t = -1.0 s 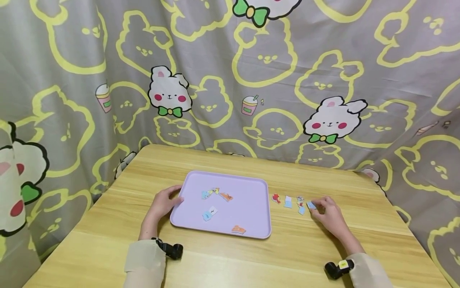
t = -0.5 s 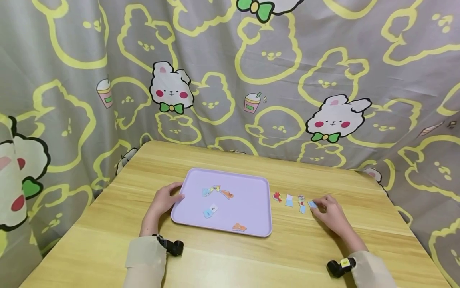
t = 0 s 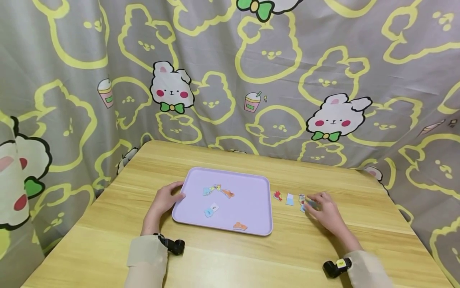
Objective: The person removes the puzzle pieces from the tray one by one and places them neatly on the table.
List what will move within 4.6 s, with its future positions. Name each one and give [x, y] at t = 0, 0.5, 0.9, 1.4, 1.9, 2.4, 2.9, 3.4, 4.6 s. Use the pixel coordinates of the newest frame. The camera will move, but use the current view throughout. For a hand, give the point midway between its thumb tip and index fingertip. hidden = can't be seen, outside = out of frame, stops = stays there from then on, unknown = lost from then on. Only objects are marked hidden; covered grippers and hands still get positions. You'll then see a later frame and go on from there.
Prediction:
orange puzzle piece: [240, 226] [240, 226] [240, 226] [240, 226] [240, 226] [239, 227] [238, 227] [238, 223] [244, 211]
right hand: [307, 202] [277, 204] [258, 215] [247, 222] [241, 226] [239, 228] [239, 230] [241, 226] [246, 214]

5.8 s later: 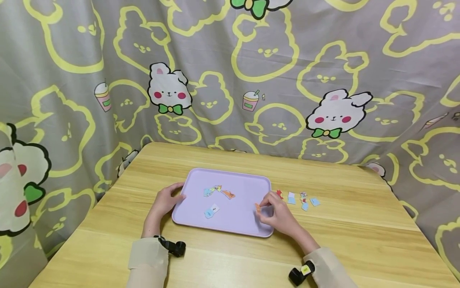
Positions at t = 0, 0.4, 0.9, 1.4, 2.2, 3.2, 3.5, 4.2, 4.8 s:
orange puzzle piece: [258, 209] [263, 209] [272, 209] [277, 210] [279, 211] [280, 210] hidden hidden hidden
right hand: [260, 213] [265, 213] [274, 214] [281, 214] [282, 215] [281, 211] [272, 206] [241, 200] [230, 198]

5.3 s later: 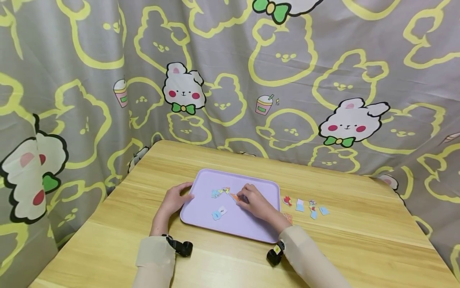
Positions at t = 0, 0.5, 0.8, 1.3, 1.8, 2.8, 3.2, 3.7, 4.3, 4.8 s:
orange and red puzzle piece: [234, 197] [236, 201] [234, 204] [234, 201] [237, 201] [243, 201] [249, 202] [258, 202] [271, 205] [281, 209]

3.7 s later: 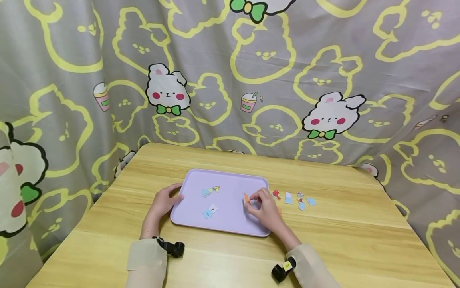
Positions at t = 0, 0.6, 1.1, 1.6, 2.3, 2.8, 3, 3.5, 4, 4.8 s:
orange and red puzzle piece: [247, 198] [259, 200] [270, 204] [277, 206] [287, 209] [290, 211] stops
right hand: [249, 204] [262, 206] [272, 209] [280, 211] [291, 215] [293, 217] [294, 217] [293, 218] [291, 217] [263, 209]

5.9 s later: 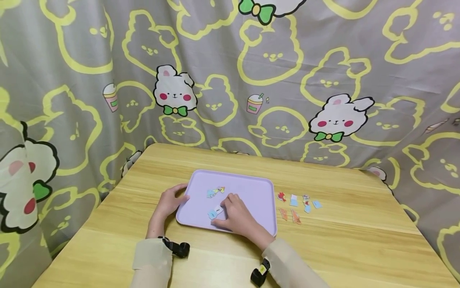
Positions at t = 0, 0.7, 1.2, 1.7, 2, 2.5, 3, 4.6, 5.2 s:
blue and white puzzle piece: [215, 212] [214, 212] [211, 211] [212, 208] [217, 208] [226, 206] [237, 205] [277, 208] [291, 212]
right hand: [217, 217] [214, 216] [211, 214] [212, 212] [216, 211] [226, 210] [237, 208] [277, 209] [293, 214]

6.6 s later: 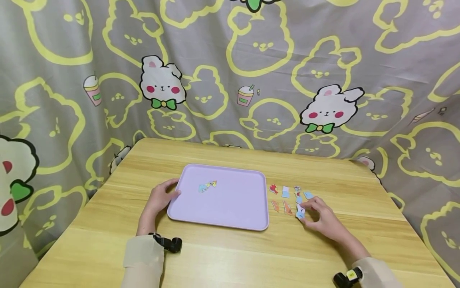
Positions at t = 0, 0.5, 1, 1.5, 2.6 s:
right hand: [303, 215] [303, 216] [303, 214] [287, 206] [237, 195]

